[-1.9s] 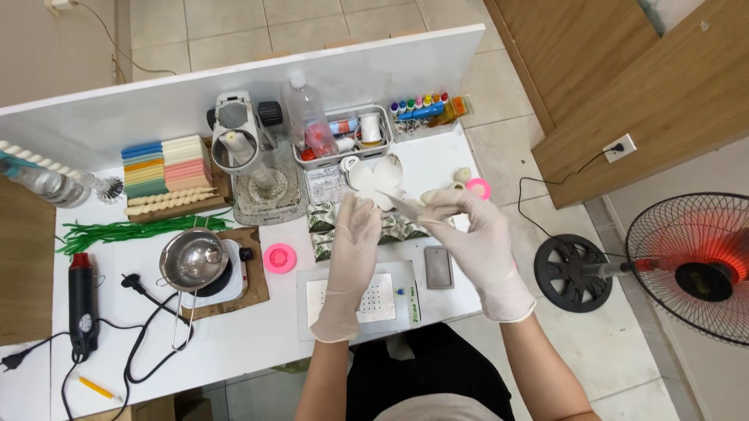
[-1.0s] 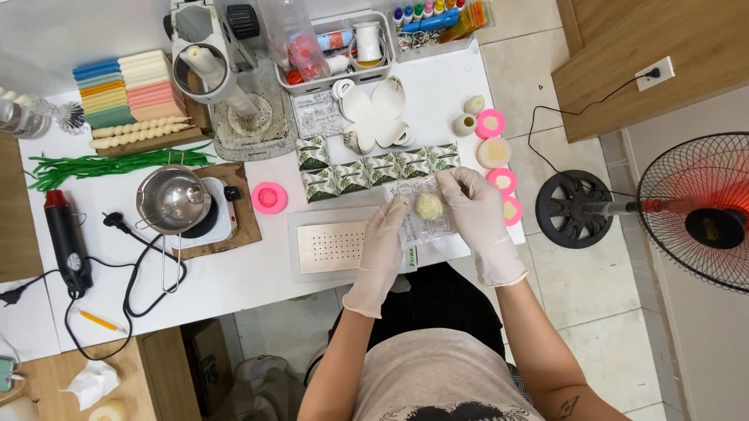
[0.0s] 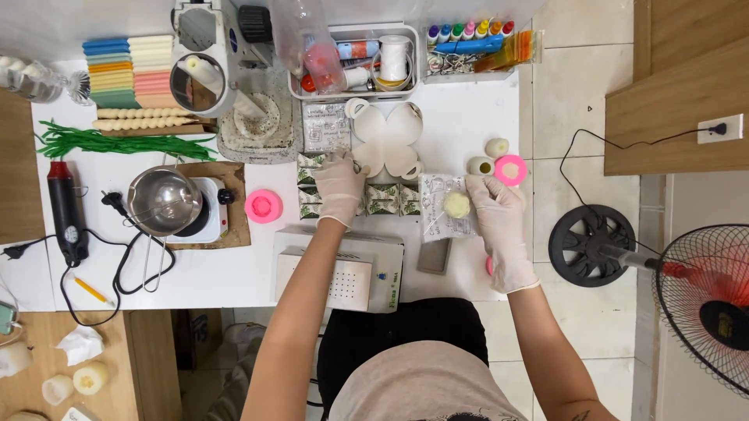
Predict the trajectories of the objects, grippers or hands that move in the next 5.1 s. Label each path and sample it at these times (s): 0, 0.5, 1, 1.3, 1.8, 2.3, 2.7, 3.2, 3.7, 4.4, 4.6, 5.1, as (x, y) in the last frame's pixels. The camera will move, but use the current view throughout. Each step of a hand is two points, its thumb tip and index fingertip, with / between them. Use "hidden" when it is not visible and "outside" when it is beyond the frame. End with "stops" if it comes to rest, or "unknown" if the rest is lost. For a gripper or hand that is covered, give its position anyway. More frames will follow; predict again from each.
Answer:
clear printed sachet with pale wax piece: (447, 207) (456, 198) (343, 257) (317, 276) (309, 281) (304, 280) (318, 266) (316, 272) hidden hidden hidden hidden
petal-flap paper box with green leaf print: (386, 140) (381, 148) (311, 273) (301, 276) (299, 280) (303, 286) (317, 269) (316, 275) (304, 287) (309, 295) stops
left hand: (370, 173)/(345, 152) (358, 173)/(338, 158) (302, 311)/(280, 297) (301, 322)/(279, 309) (304, 325)/(278, 317) (307, 333)/(270, 320) (290, 275)/(269, 260) (315, 284)/(286, 255) (323, 295)/(305, 264) (315, 300)/(308, 290) (317, 299)/(314, 286) (296, 321)/(238, 298)
right hand: (471, 181)/(465, 182) (480, 169)/(470, 170) (348, 226)/(349, 230) (315, 251)/(319, 246) (325, 297)/(310, 267) (342, 282)/(347, 249) (344, 272)/(369, 246) (330, 273)/(340, 253) (316, 297)/(314, 273) (330, 303)/(318, 277) (329, 301)/(313, 279) (328, 290)/(314, 278)

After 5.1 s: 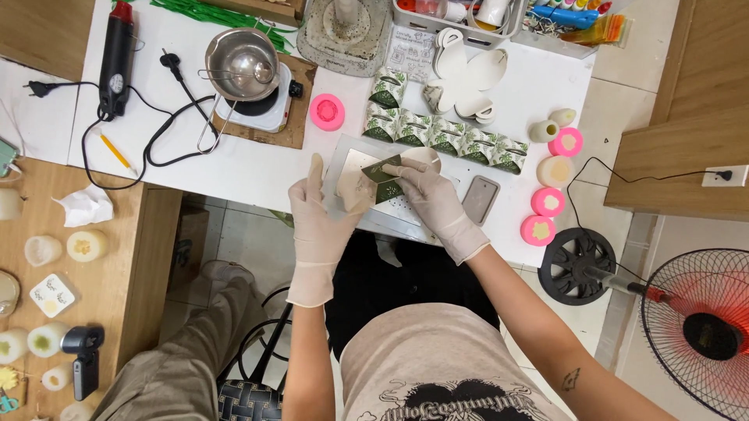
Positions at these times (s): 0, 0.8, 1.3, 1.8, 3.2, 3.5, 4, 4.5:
left hand: (366, 202)/(322, 157) (386, 204)/(385, 166) (387, 201)/(384, 163) (348, 167)/(359, 117) (389, 188)/(388, 154) (392, 178)/(390, 153) (398, 180)/(394, 151) (406, 187)/(380, 149)
right hand: (400, 184)/(390, 167) (406, 177)/(397, 160) (405, 176)/(404, 158) (416, 181)/(401, 156) (409, 168)/(406, 159) (410, 167)/(410, 156) (415, 172)/(413, 157) (427, 175)/(421, 163)

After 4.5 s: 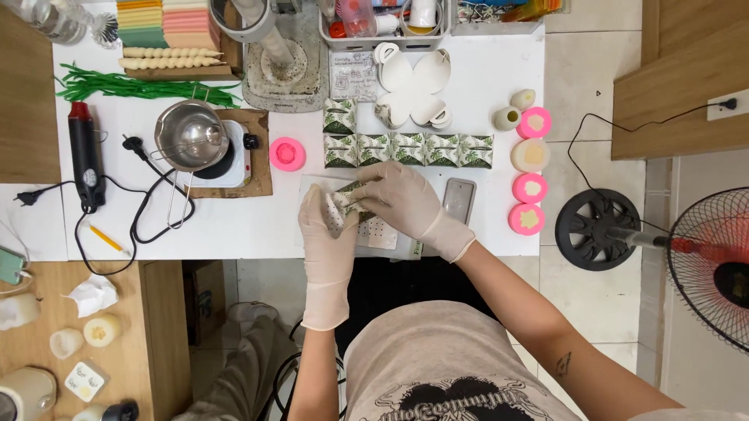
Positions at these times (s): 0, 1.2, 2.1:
petal-flap paper box with green leaf print: (344, 206) (481, 111) (479, 117)
left hand: (353, 216)/(317, 187) (375, 216)/(344, 192) (340, 245)/(309, 222)
right hand: (365, 203)/(357, 192) (494, 111)/(490, 102) (372, 94)/(361, 74)

